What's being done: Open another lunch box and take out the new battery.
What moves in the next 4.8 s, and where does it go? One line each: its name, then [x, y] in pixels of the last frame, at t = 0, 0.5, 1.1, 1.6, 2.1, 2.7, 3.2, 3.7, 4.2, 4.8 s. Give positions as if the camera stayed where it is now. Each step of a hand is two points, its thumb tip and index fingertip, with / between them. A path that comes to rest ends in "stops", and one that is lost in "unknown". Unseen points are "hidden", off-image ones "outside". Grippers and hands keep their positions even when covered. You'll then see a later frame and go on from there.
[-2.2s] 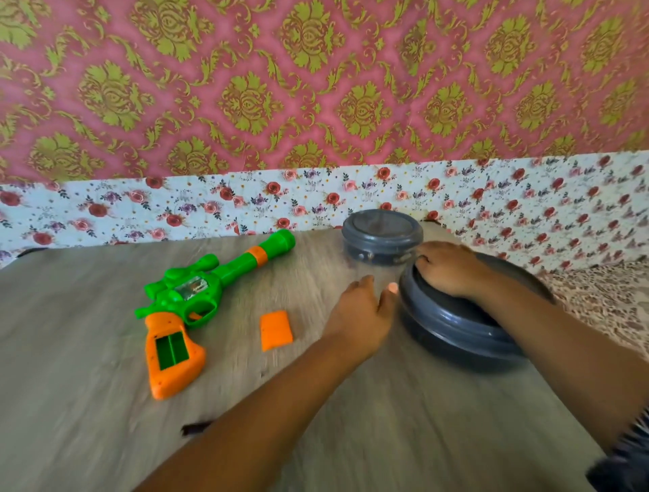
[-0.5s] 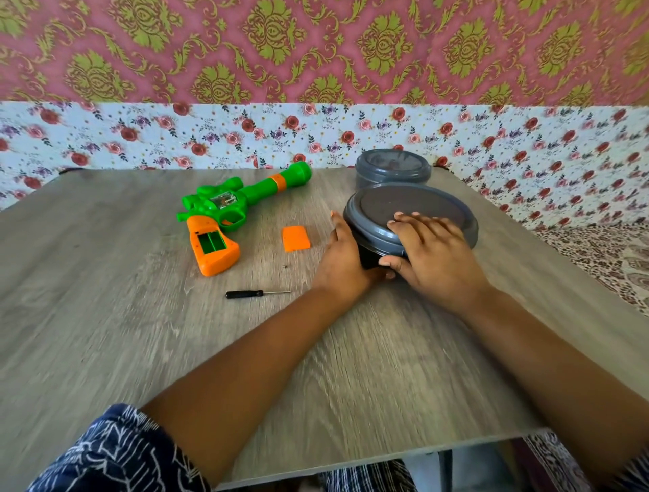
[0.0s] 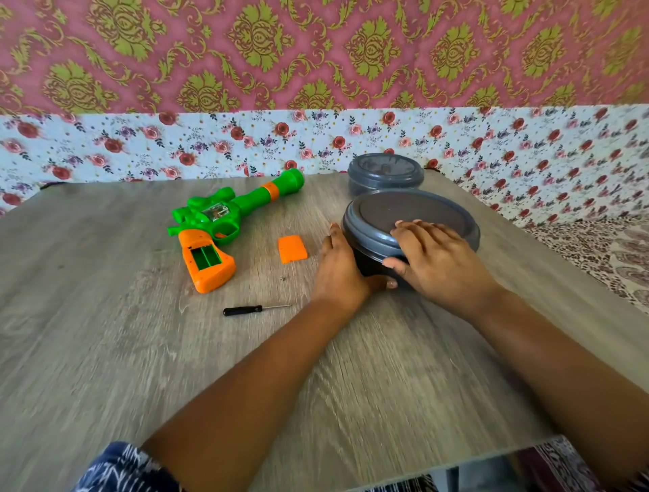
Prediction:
large grey lunch box base: [401, 264] [408, 255] [414, 241] stops
large round grey lid: [411, 221] [417, 207] [447, 200] stops
purple AA battery: hidden hidden [360, 232] hidden hidden hidden hidden hidden [362, 198] [300, 265]
purple AA battery: hidden hidden [452, 255] hidden hidden hidden [413, 247] [411, 253] [408, 241] [322, 271]
purple AA battery: hidden hidden [460, 258] hidden hidden hidden [418, 246] [418, 252] [415, 239] [324, 272]
left hand: [396, 284]/[333, 221] [398, 284]/[339, 216] [403, 278]/[349, 213] [395, 273]/[367, 215] [391, 270]/[363, 216] [392, 269]/[365, 215] [391, 266]/[370, 207] [359, 233]/[367, 219] [368, 218]/[369, 182] [305, 284]/[312, 230]
right hand: [383, 252]/[402, 237] [415, 234]/[426, 208] [461, 216]/[473, 198] [435, 240]/[433, 249] [445, 250]/[439, 254] [435, 254]/[429, 254] [415, 259]/[408, 247] [419, 254]/[402, 257] [406, 253]/[395, 240] [323, 275]/[320, 262]

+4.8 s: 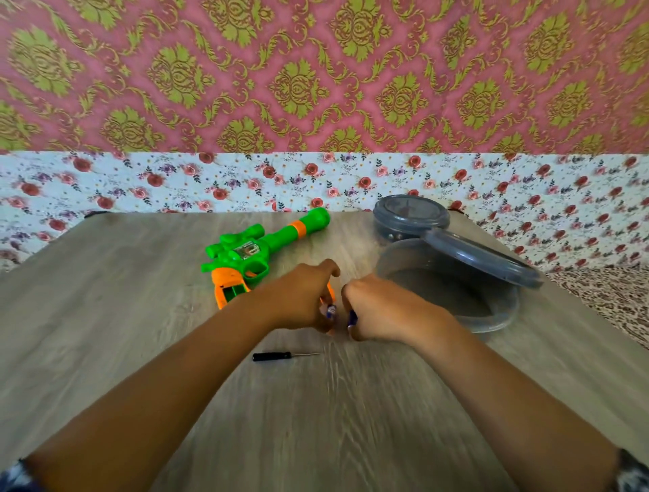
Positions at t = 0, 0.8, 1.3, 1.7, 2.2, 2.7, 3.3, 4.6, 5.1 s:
large grey lunch box base: [446, 290] [446, 290] [446, 290] [446, 290] [446, 290] [446, 290] [446, 290] [446, 290] [448, 312]
large round grey lid: [482, 257] [480, 247] [470, 258] [438, 264] [442, 272] [440, 277] [435, 279] [433, 283] [436, 275]
left hand: [334, 331]/[341, 275] [341, 325]/[351, 280] [338, 300]/[345, 277] [365, 311]/[368, 264] [391, 319]/[381, 255] [398, 320]/[415, 253] [405, 314]/[414, 278] [410, 314]/[412, 278] [418, 303]/[390, 243]
right hand: [353, 323]/[351, 310] [427, 242]/[425, 223] [456, 266]/[456, 248] [443, 295]/[437, 268] [423, 333]/[432, 278] [447, 279]/[445, 261] [435, 277]/[437, 250] [408, 244]/[403, 233] [472, 260]/[469, 260]

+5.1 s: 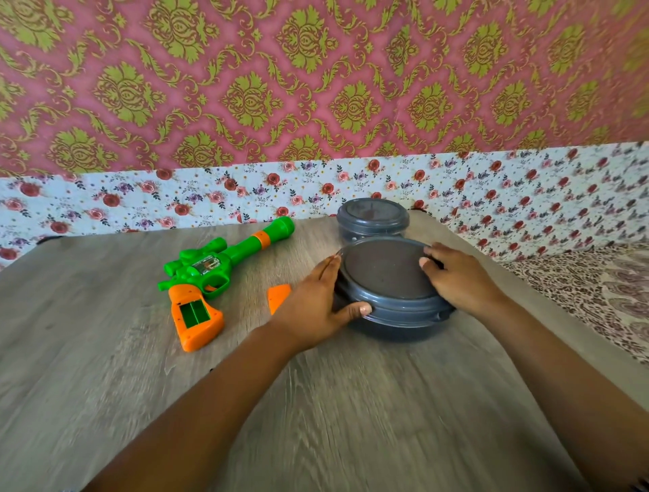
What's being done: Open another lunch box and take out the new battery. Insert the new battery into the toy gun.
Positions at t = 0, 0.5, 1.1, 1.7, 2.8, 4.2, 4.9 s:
large grey lunch box base: [393, 309] [405, 308] [433, 291] [426, 289] stops
large round grey lid: [393, 274] [402, 272] [430, 258] stops
green and orange toy gun: [210, 269] [210, 269] [210, 269] [208, 270] [216, 250] stops
purple AA battery: [307, 326] [307, 326] [307, 326] [303, 324] [201, 288] [207, 303] [206, 303]
left hand: [371, 303]/[343, 247] [384, 302]/[350, 248] [419, 282]/[385, 245] [205, 296]/[163, 294] [187, 278]/[206, 273] stops
right hand: [422, 257]/[422, 257] [436, 255]/[432, 249] [465, 258]/[458, 261] [298, 341]/[322, 322] [202, 305]/[204, 274] [232, 305]/[214, 304] [296, 339]/[307, 307]

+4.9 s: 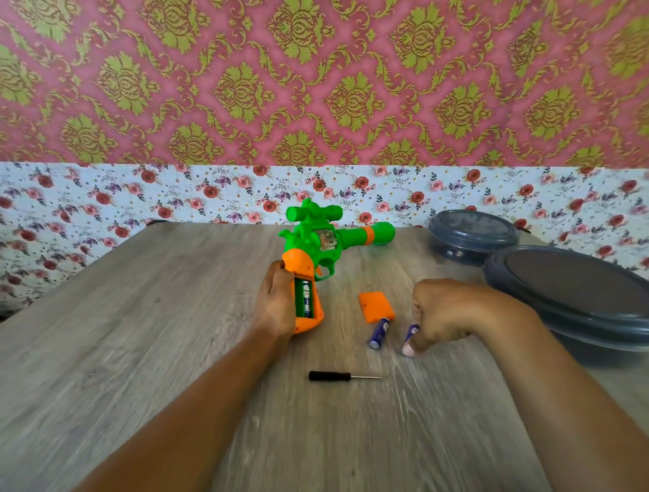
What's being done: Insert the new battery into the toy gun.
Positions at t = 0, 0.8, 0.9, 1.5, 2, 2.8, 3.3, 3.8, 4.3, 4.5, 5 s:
green and orange toy gun: [318, 246] [316, 247] [315, 248] [323, 247] [325, 249] [325, 250] [324, 250] [323, 252] [325, 250] [327, 249] [337, 256]
purple AA battery: [379, 333] hidden hidden hidden hidden [383, 324] [386, 328] [311, 315] [307, 302] [307, 301] [316, 308]
purple AA battery: [411, 338] [304, 307] [303, 307] [313, 303] hidden hidden hidden hidden hidden hidden hidden
left hand: [289, 266]/[304, 268] [271, 247]/[314, 265] [271, 244]/[310, 259] [291, 255]/[315, 267] [317, 283]/[313, 278] [306, 277]/[310, 277] [306, 276]/[308, 275] [302, 282]/[309, 286] [298, 274]/[312, 276] [293, 270]/[310, 272] [313, 269]/[323, 285]
right hand: [400, 355]/[418, 319] [296, 321]/[297, 302] [298, 318]/[294, 303] [304, 281]/[318, 285] [316, 286]/[318, 289] [361, 347]/[394, 319] [370, 342]/[397, 322] [305, 332]/[308, 313] [309, 314]/[308, 305] [309, 313]/[312, 290] [327, 292]/[315, 286]

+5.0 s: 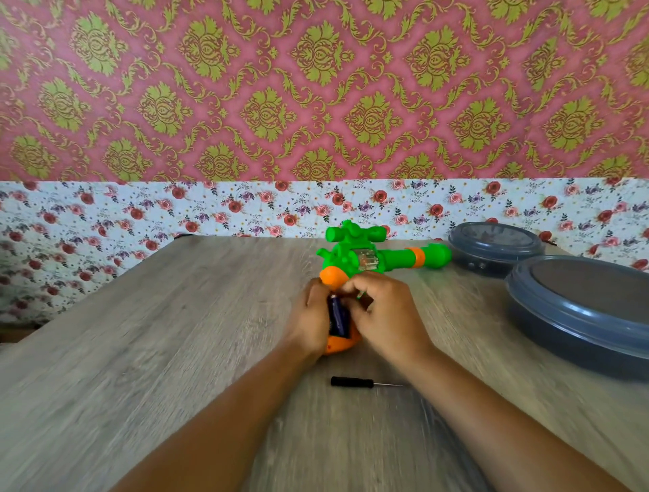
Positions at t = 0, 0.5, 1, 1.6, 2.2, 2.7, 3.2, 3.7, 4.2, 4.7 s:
green and orange toy gun: [358, 263] [353, 263] [349, 262] [352, 261] [351, 260] [348, 261] [349, 261] [349, 260] [342, 260] [343, 259]
purple AA battery: [337, 315] [332, 313] [340, 334] [355, 334] [334, 323] [331, 319] [327, 307] [326, 305] stops
left hand: [334, 276]/[343, 292] [324, 281]/[341, 297] [315, 279]/[347, 300] [328, 299]/[338, 297] [332, 288]/[339, 295] [328, 292]/[334, 299] [326, 285]/[332, 295] [318, 283]/[333, 289] [310, 278]/[326, 283] [311, 277]/[331, 283]
right hand: [348, 299]/[336, 293] [330, 315]/[340, 315] [334, 330]/[319, 302] [341, 314]/[318, 291] [320, 337]/[327, 317] [325, 328]/[330, 322] [339, 316]/[332, 319] [338, 313]/[327, 324] [404, 283]/[383, 269] [401, 325]/[391, 292]

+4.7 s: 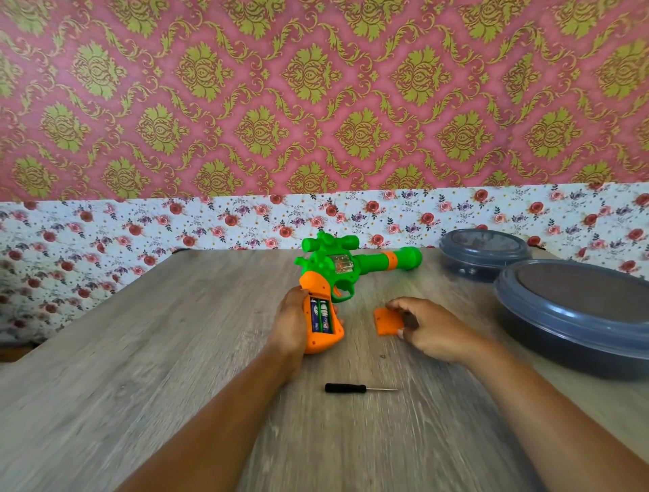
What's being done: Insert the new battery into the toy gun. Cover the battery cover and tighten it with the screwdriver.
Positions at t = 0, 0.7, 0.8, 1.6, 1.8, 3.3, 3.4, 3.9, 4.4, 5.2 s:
green and orange toy gun: [335, 269] [333, 270] [334, 269] [341, 268] [342, 267] [344, 267] [345, 267] [351, 267] [357, 267] [357, 267]
orange battery cover: [388, 321] [380, 296] [365, 289] [319, 317] [320, 317] [325, 322] [326, 323] [330, 329] stops
tiny metal screw: hidden hidden hidden hidden hidden [381, 356] [379, 354] [334, 308] [327, 315] [327, 315]
left hand: [305, 287]/[324, 293] [315, 286]/[326, 292] [308, 278]/[328, 288] [308, 285]/[334, 289] [313, 287]/[337, 289] [321, 286]/[324, 276] [322, 286]/[325, 276] [331, 288]/[339, 281] [325, 285]/[346, 285] [325, 285]/[340, 276]
right hand: [394, 331]/[383, 300] [380, 307]/[376, 281] [366, 301]/[362, 274] [329, 328]/[317, 298] [333, 325]/[319, 300] [379, 356]/[375, 354] [374, 353]/[374, 352] [328, 311]/[334, 321] [326, 311]/[332, 316] [326, 314]/[334, 313]

